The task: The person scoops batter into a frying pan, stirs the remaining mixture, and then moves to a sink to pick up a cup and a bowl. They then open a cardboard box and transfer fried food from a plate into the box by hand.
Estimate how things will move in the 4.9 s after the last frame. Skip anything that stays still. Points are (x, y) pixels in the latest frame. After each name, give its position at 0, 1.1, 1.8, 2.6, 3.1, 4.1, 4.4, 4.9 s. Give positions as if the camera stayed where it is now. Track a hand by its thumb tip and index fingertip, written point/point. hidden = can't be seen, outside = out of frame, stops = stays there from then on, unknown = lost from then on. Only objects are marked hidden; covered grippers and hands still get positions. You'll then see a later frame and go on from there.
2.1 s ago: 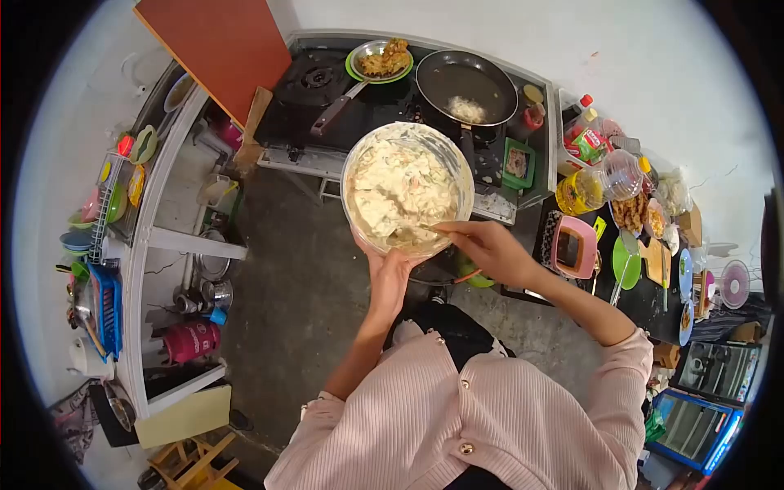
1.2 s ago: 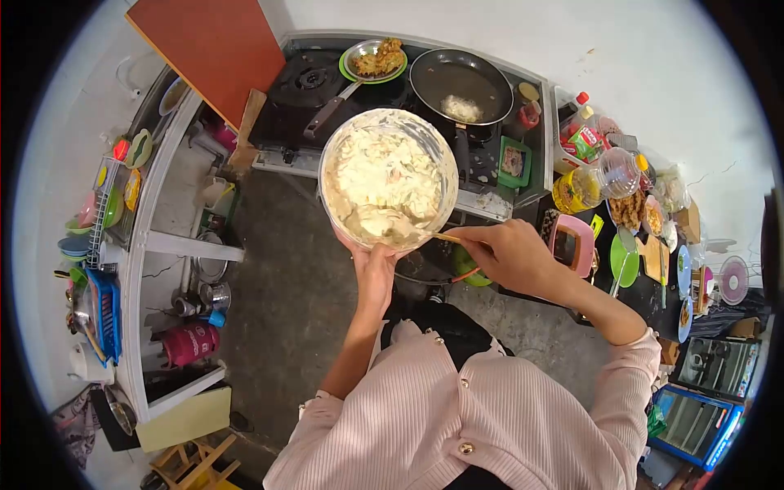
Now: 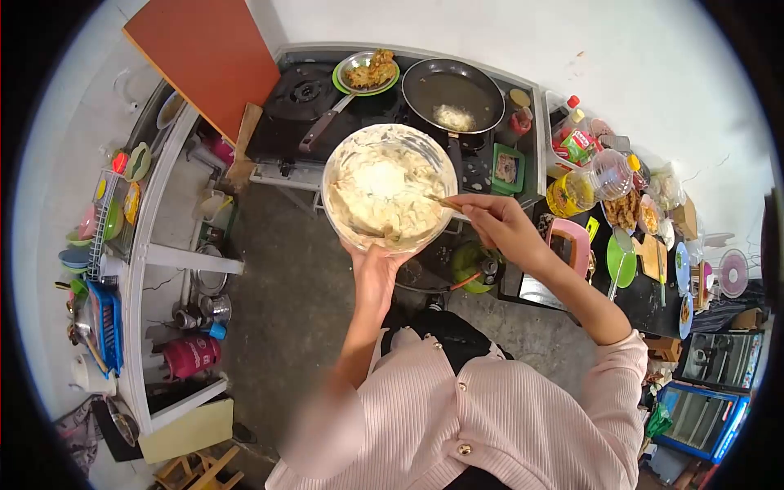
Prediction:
white mixing bowl of batter: (390, 189) (396, 145) (401, 142) (398, 164) (396, 165) (396, 166) (401, 175) (394, 201)
gold-handled batter spoon: (435, 200) (471, 150) (503, 94) (499, 97) (506, 87) (502, 82) (472, 120) (442, 163)
left hand: (389, 246)/(354, 212) (391, 197)/(366, 164) (395, 191)/(372, 162) (392, 218)/(371, 186) (390, 217)/(367, 186) (387, 216)/(364, 187) (386, 231)/(364, 193) (365, 262)/(350, 214)
right hand: (468, 211)/(448, 205) (508, 161)/(489, 160) (522, 104)/(515, 108) (510, 106)/(513, 107) (521, 104)/(523, 101) (539, 95)/(530, 99) (514, 130)/(513, 123) (459, 145)/(463, 140)

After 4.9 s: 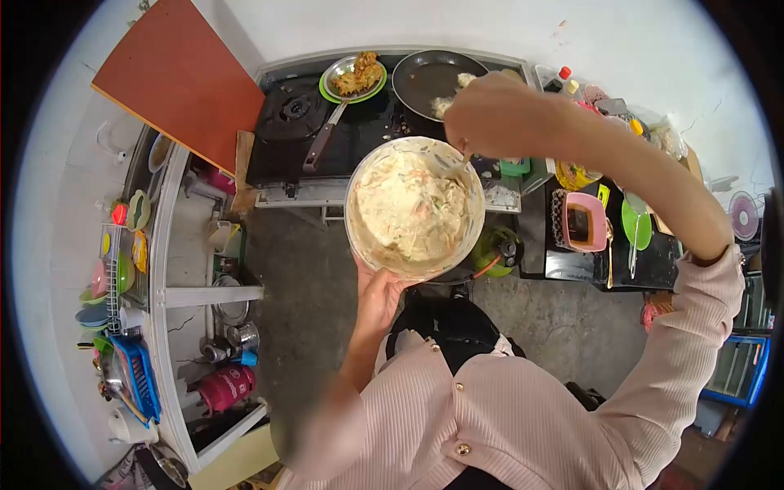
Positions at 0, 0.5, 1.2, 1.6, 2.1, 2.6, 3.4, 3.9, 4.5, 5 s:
white mixing bowl of batter: (414, 208) (396, 204) (396, 189) (381, 174) stops
gold-handled batter spoon: (461, 165) (470, 191) (466, 153) (456, 152) (469, 66) (458, 69) (451, 62) stops
left hand: (396, 275)/(371, 229) (387, 264)/(358, 224) (387, 243)/(362, 209) (369, 228)/(352, 191) (369, 230)/(355, 192) (366, 235)/(349, 202) (362, 229)/(348, 196) unknown
right hand: (474, 144)/(477, 138) (497, 182)/(493, 183) (510, 152)/(500, 158) (496, 153)/(484, 158) (494, 74)/(490, 81) (471, 72)/(473, 79) (466, 68)/(468, 66) (462, 69)/(463, 65) stops

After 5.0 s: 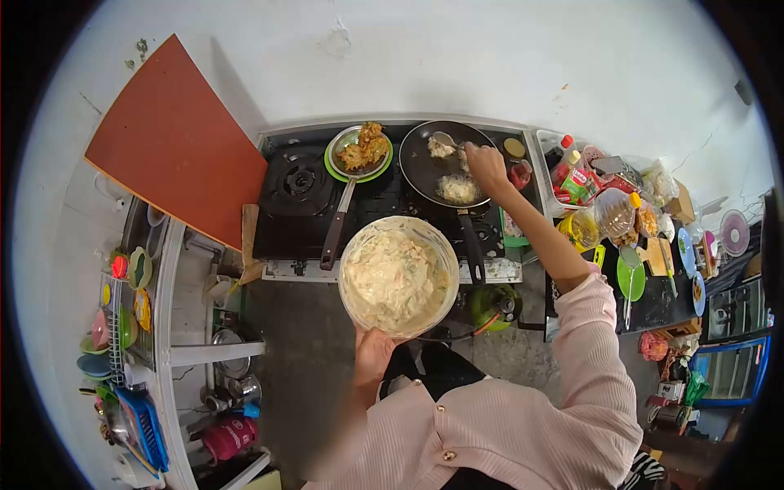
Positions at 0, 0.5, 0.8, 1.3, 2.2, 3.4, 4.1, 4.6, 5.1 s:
gold-handled batter spoon: (458, 146) (470, 149) (467, 220) (455, 216) (418, 310) (427, 281) (456, 183) (445, 177) (441, 172)
left hand: (385, 331)/(368, 294) (384, 326)/(368, 290) (390, 323)/(371, 284) (390, 326)/(367, 286) (397, 327)/(374, 285) (397, 315)/(373, 281) (395, 315)/(369, 279) (395, 330)/(369, 296) (390, 330)/(366, 297)
right hand: (471, 156)/(472, 153) (502, 156)/(498, 157) (497, 221)/(497, 215) (470, 210)/(474, 214) (472, 314)/(449, 303) (463, 291)/(452, 285) (493, 197)/(479, 195) (460, 183)/(456, 181) (454, 182)/(454, 176)

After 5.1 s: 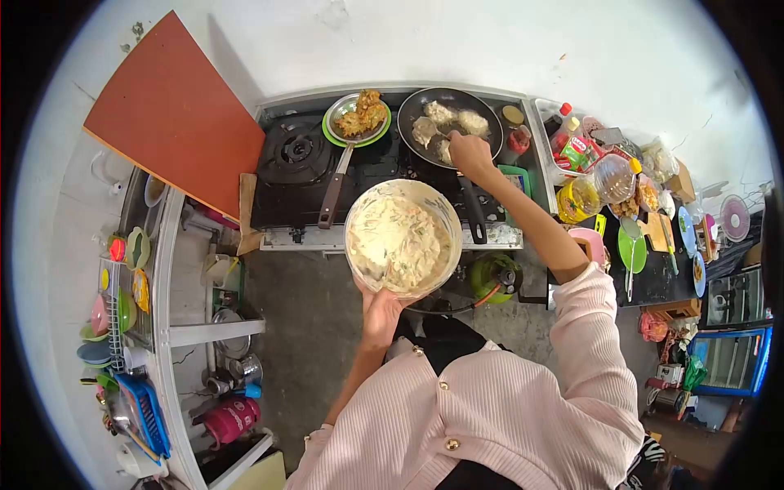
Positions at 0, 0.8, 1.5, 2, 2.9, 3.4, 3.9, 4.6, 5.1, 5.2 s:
white mixing bowl of batter: (403, 238) (401, 240) (396, 236) (395, 236) (411, 224) (511, 281) (605, 387) (666, 292) (657, 273) (658, 274)
gold-handled batter spoon: (440, 134) (438, 138) (439, 131) (438, 125) (467, 204) (521, 285) (666, 285) stops
left hand: (391, 287)/(365, 255) (390, 291)/(364, 257) (386, 287)/(369, 252) (387, 287)/(370, 251) (378, 280)/(372, 236) (456, 324)/(471, 281) (572, 390)/(579, 367) (635, 284)/(624, 268) (622, 260)/(609, 249) (633, 254)/(618, 251)
right hand: (453, 143)/(453, 138) (457, 149)/(456, 143) (457, 147)/(458, 141) (459, 140)/(458, 135) (529, 226)/(515, 220) (596, 348)/(603, 319) (604, 417)/(610, 404) (668, 315)/(665, 309) (661, 292)/(656, 293) (661, 294)/(656, 292)

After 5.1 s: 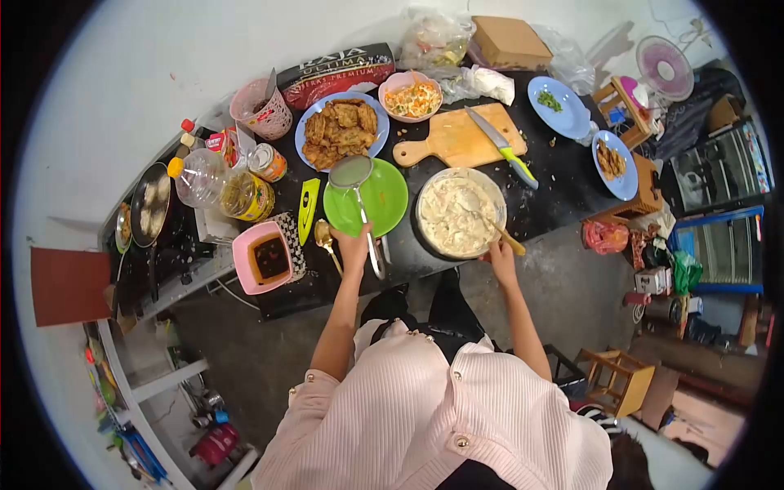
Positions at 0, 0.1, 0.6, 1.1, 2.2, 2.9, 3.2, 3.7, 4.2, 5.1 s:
gold-handled batter spoon: (492, 224) (492, 224) (492, 224) (492, 224) (492, 224) (492, 224) (488, 212) (485, 182) (496, 217) (463, 217)
green plastic bowl: (365, 198) (365, 198) (368, 196) (379, 193) (426, 173) (374, 198) (369, 195) stops
metal mesh skimmer: (360, 206) (360, 208) (331, 216) (331, 221) (366, 188) (342, 235) (337, 230) (357, 208) (373, 216) (377, 229)
left hand: (365, 224)/(340, 217) (355, 216)/(339, 219) (360, 227)/(345, 224) (360, 227)/(350, 222) (396, 199)/(387, 193) (361, 227)/(358, 228) (348, 227)/(345, 230) (375, 226)/(364, 214) (385, 238)/(374, 223) (452, 252)/(433, 236)
right hand: (490, 237)/(487, 237) (489, 241)/(490, 236) (488, 255)/(477, 252) (419, 175)/(409, 162) (475, 168)/(471, 153) (516, 227)/(518, 224) (505, 219)/(501, 218) (508, 189)/(496, 183) (525, 210)/(516, 213) (490, 213)/(479, 212)

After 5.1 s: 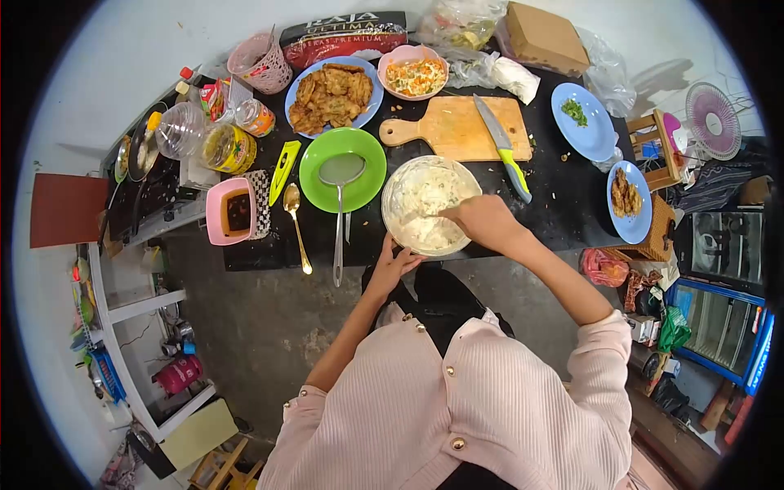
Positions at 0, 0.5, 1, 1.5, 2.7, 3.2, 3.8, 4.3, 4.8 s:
white mixing bowl of batter: (431, 205) (431, 205) (437, 205) (407, 206) (400, 216) (396, 209) (395, 208) (394, 207) (413, 215)
gold-handled batter spoon: (429, 216) (447, 165) (469, 183) (439, 175) (415, 177) (410, 173) (406, 171) (405, 170) (446, 165)
left hand: (409, 249)/(396, 227) (408, 243)/(397, 227) (412, 239)/(404, 233) (377, 249)/(366, 219) (360, 245)/(377, 242) (354, 245)/(375, 238) (351, 244)/(374, 237) (350, 241)/(374, 238) (376, 253)/(369, 222)
right hand: (456, 219)/(445, 214) (478, 176)/(473, 173) (503, 188)/(500, 191) (481, 172)/(474, 177) (442, 166)/(445, 169) (436, 159)/(423, 163) (435, 156)/(420, 160) (431, 156)/(416, 160) (471, 169)/(466, 166)

